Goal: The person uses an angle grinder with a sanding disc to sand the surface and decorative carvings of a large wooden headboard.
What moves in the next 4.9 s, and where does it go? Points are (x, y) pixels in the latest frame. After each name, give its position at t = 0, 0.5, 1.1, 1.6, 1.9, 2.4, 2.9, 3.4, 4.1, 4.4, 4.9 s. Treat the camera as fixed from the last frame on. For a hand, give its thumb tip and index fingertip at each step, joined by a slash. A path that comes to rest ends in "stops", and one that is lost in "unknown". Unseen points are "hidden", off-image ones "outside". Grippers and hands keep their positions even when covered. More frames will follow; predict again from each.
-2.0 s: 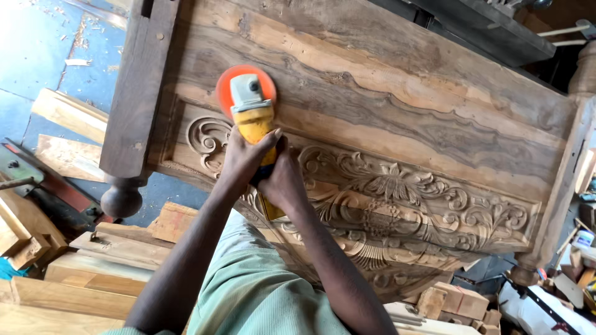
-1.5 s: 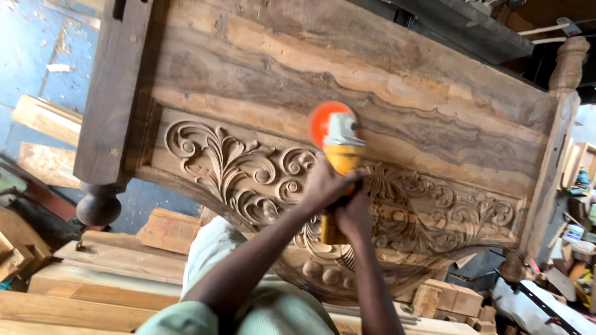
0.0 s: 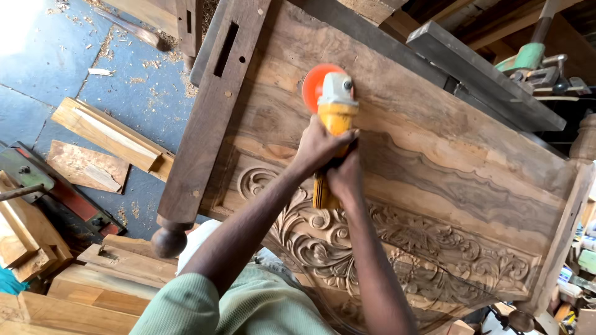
yellow angle grinder with orange sanding disc: (335, 123) (302, 163) (306, 144) (347, 108) (335, 76) (348, 77) (304, 46) (340, 72) (295, 66) (280, 133) (289, 137)
left hand: (353, 132)/(337, 121) (324, 165)/(300, 157) (329, 145)/(302, 145) (367, 115)/(338, 109) (351, 84)/(340, 86) (362, 87)/(351, 89) (321, 53)/(314, 58) (356, 80)/(343, 86) (316, 77)/(308, 78) (301, 140)/(283, 129) (309, 143)/(287, 134)
right hand: (320, 153)/(342, 131) (296, 194)/(317, 167) (313, 178)/(326, 149) (338, 144)/(355, 122) (318, 110)/(342, 86) (327, 108)/(349, 95) (289, 84)/(319, 59) (323, 103)/(346, 89) (285, 105)/(306, 89) (275, 173)/(297, 150) (282, 175)/(296, 153)

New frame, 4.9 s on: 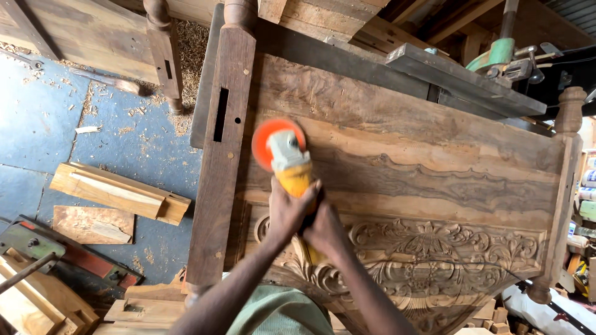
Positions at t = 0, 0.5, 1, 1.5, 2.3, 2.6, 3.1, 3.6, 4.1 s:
yellow angle grinder with orange sanding disc: (294, 180) (329, 142) (338, 156) (336, 138) (402, 160) (335, 130) (374, 145) (374, 129) (342, 115)
left hand: (316, 185)/(292, 177) (347, 150)/(322, 139) (358, 166)/(338, 161) (351, 152)/(341, 148) (415, 173)/(403, 169) (355, 139)/(348, 137) (389, 158)/(380, 159) (391, 141)/(381, 137) (361, 124)/(353, 124)
right hand: (295, 216)/(303, 191) (311, 175)/(335, 151) (328, 186)/(344, 167) (316, 169)/(335, 152) (379, 183)/(405, 170) (322, 160)/(334, 146) (359, 172)/(376, 155) (351, 153)/(370, 139) (331, 149)/(348, 129)

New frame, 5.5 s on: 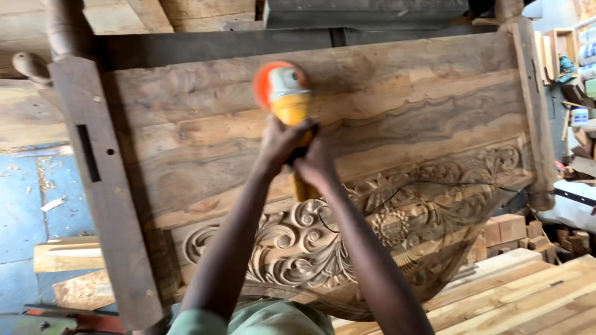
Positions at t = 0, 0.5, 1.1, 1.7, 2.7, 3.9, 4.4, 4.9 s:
yellow angle grinder with orange sanding disc: (291, 114) (272, 106) (241, 116) (296, 124) (351, 135) (349, 134) (216, 164) (337, 167)
left hand: (309, 122)/(303, 124) (291, 112)/(287, 112) (261, 118)/(260, 119) (313, 133)/(304, 133) (368, 142)/(347, 141) (364, 143)/(342, 139) (236, 166)/(236, 164) (356, 179)/(346, 176)
right hand: (288, 152)/(302, 128) (264, 143)/(283, 118) (248, 155)/(261, 126) (286, 160)/(304, 136) (336, 165)/(361, 142) (339, 162)/(354, 147) (223, 198)/(238, 172) (327, 200)/(350, 175)

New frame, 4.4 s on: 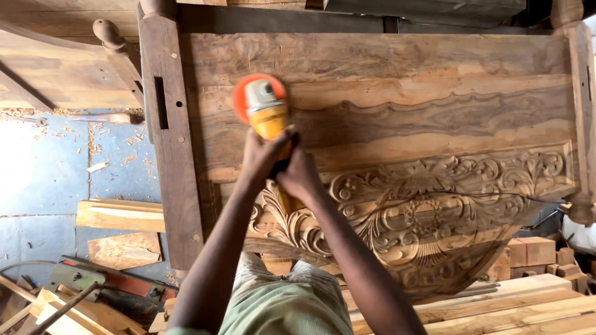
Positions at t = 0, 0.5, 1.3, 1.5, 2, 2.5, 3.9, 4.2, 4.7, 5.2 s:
yellow angle grinder with orange sanding disc: (270, 127) (378, 147) (246, 187) (243, 197) (368, 179) (262, 184) (263, 196) (319, 192) (278, 174) (317, 174)
left hand: (291, 128)/(289, 128) (398, 159)/(387, 157) (269, 191)/(264, 186) (266, 201)/(259, 192) (386, 189)/(376, 187) (282, 189)/(277, 182) (282, 202)/(278, 196) (338, 201)/(332, 197) (298, 179)/(285, 173) (337, 180)/(327, 178)
right hand: (271, 161)/(285, 140) (365, 179)/(389, 157) (253, 229)/(267, 193) (253, 239)/(270, 193) (360, 209)/(377, 188) (263, 217)/(278, 188) (267, 235)/(284, 201) (323, 230)/(336, 200) (279, 206)/(288, 189) (315, 207)/(333, 184)

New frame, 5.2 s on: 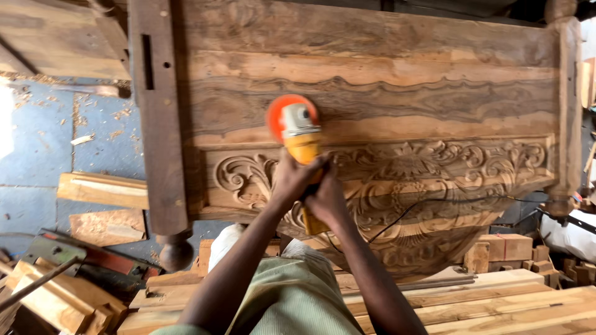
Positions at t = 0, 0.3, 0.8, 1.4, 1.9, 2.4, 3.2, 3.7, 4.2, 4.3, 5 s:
yellow angle grinder with orange sanding disc: (304, 151) (364, 146) (248, 147) (417, 153) (368, 149) (320, 154) (479, 147) (366, 141) (479, 148) (496, 146) (446, 136)
left hand: (323, 157)/(314, 155) (381, 158)/(354, 150) (271, 150)/(264, 146) (436, 164)/(413, 160) (389, 158)/(378, 153) (345, 158)/(337, 153) (498, 155)/(475, 152) (382, 144)/(370, 143) (504, 153)/(490, 148) (519, 154)/(500, 153) (467, 142)/(448, 140)
right hand: (301, 183)/(319, 163) (347, 178)/(374, 155) (254, 189)/(272, 157) (406, 183)/(426, 166) (357, 182)/(380, 157) (320, 193)/(338, 154) (462, 175)/(487, 154) (367, 179)/(381, 142) (469, 182)/(488, 150) (490, 176)/(502, 153) (448, 169)/(453, 149)

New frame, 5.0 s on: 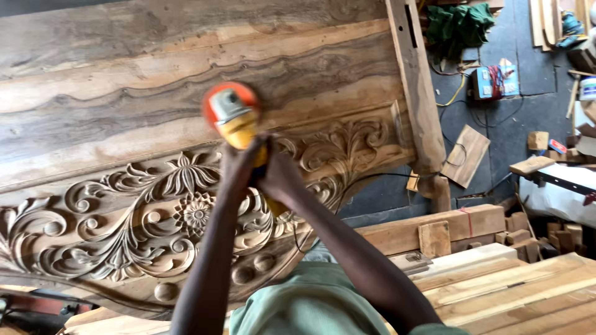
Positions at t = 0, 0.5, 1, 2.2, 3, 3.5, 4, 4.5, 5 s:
yellow angle grinder with orange sanding disc: (241, 135) (335, 124) (390, 126) (366, 99) (184, 140) (361, 114) (282, 133) (65, 174) (247, 142)
left hand: (260, 139)/(252, 138) (357, 128)/(351, 127) (410, 131)/(379, 126) (386, 101)/(374, 102) (203, 138)/(200, 138) (380, 119)/(357, 117) (298, 140)/(293, 140) (81, 172)/(90, 168) (263, 151)/(254, 146)
right hand: (249, 174)/(268, 146) (330, 166)/(356, 127) (377, 163)/(401, 132) (355, 138)/(375, 103) (203, 181)/(211, 135) (347, 150)/(376, 121) (272, 175)/(301, 142) (82, 217)/(93, 168) (239, 176)/(263, 150)

